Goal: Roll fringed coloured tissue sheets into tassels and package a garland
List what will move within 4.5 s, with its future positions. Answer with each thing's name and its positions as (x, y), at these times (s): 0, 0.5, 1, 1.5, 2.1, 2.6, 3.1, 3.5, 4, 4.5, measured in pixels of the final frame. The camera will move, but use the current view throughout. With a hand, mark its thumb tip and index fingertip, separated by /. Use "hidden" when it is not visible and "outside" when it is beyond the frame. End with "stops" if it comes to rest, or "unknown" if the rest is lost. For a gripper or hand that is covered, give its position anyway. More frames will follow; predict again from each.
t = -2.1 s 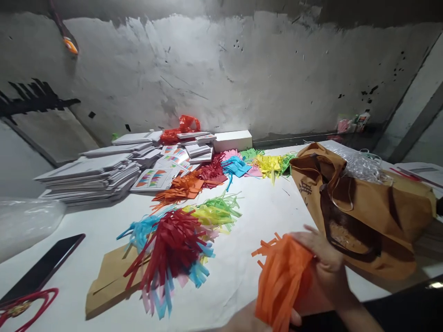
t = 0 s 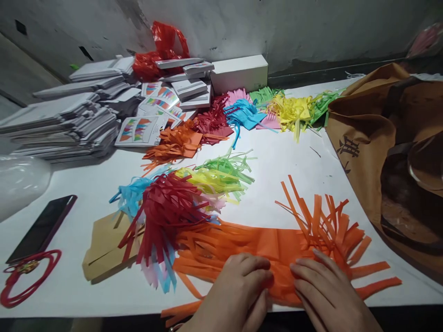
orange fringed tissue sheet: (278, 261) (283, 265) (278, 241) (279, 250) (278, 251) (275, 243) (273, 243) (273, 252) (276, 249) (270, 247)
left hand: (261, 292)/(278, 283) (264, 267)/(265, 279) (260, 235)/(256, 243) (272, 254)/(271, 250) (268, 256)/(267, 258) (253, 233)/(251, 242) (261, 238)/(260, 234) (266, 260)/(263, 259) (256, 242)/(255, 245) (264, 250)/(266, 253)
right hand: (312, 287)/(293, 286) (306, 265)/(298, 265) (299, 236)/(294, 226) (290, 258)/(277, 253) (307, 269)/(288, 250) (298, 243)/(297, 254) (289, 249)/(279, 256) (293, 259)/(279, 258) (300, 244)/(295, 246) (282, 251)/(274, 262)

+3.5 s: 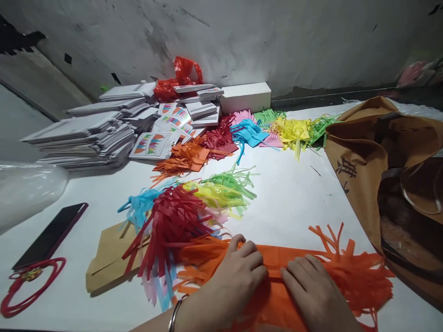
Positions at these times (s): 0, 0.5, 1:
left hand: (267, 280)/(264, 279) (258, 260)/(256, 263) (266, 269)/(267, 272)
right hand: (294, 280)/(281, 278) (301, 264)/(297, 266) (283, 270)/(276, 282)

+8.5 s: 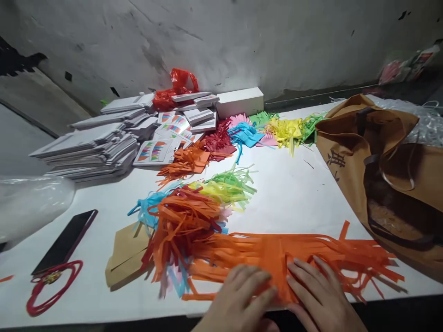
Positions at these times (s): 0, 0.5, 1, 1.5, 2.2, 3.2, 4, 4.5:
orange fringed tissue sheet: (278, 261) (283, 260) (283, 265) (281, 251) (281, 252) (270, 247) (280, 249) (273, 248)
left hand: (271, 310)/(267, 285) (267, 275)/(272, 285) (263, 289)/(272, 296) (253, 246)/(259, 252) (274, 257)/(272, 256) (259, 243)/(259, 243) (259, 248)/(259, 253) (269, 254)/(267, 257)
right hand: (296, 296)/(289, 281) (352, 282)/(350, 266) (313, 286)/(292, 278) (300, 247)/(300, 254) (295, 262)/(284, 252) (288, 251)/(280, 261) (300, 247)/(298, 252) (285, 251)/(275, 259)

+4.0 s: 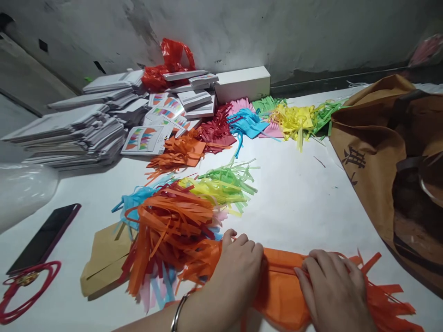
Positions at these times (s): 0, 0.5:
left hand: (257, 258)/(257, 265) (268, 269)/(266, 272)
right hand: (305, 265)/(303, 269) (288, 270)/(275, 277)

